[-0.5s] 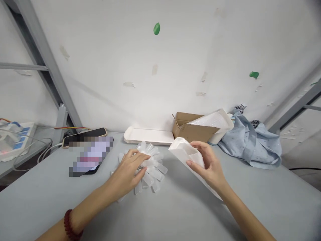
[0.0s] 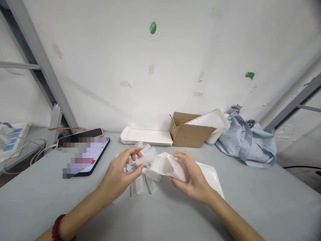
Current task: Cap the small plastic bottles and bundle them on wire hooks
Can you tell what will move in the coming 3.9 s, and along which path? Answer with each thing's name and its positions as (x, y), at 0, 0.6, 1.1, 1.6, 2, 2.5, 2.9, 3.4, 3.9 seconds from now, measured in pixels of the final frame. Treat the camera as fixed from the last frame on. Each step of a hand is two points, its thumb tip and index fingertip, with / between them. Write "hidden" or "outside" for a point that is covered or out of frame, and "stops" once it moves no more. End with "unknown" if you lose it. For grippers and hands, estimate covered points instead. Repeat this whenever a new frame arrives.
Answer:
white padded mailer pouch: (172, 167) (167, 172) (166, 173) (169, 170) (169, 172) (167, 178) stops
small translucent plastic bottle: (145, 160) (149, 154) (143, 162) (149, 165) (156, 171) hidden hidden hidden hidden
small translucent plastic bottle: hidden hidden hidden hidden hidden hidden hidden (140, 167) (153, 174)
left hand: (142, 162)/(142, 150) (140, 168)/(148, 152) (143, 167)/(144, 156) (148, 171)/(147, 161) (149, 173)/(149, 180) (157, 193)/(162, 191) (146, 174)/(149, 172) (135, 159)/(133, 164) (148, 170)/(148, 174)
right hand: (173, 176)/(172, 157) (169, 182)/(166, 163) (168, 183)/(165, 164) (170, 179)/(168, 162) (169, 181)/(168, 164) (171, 188)/(166, 167) (170, 184)/(167, 165) stops

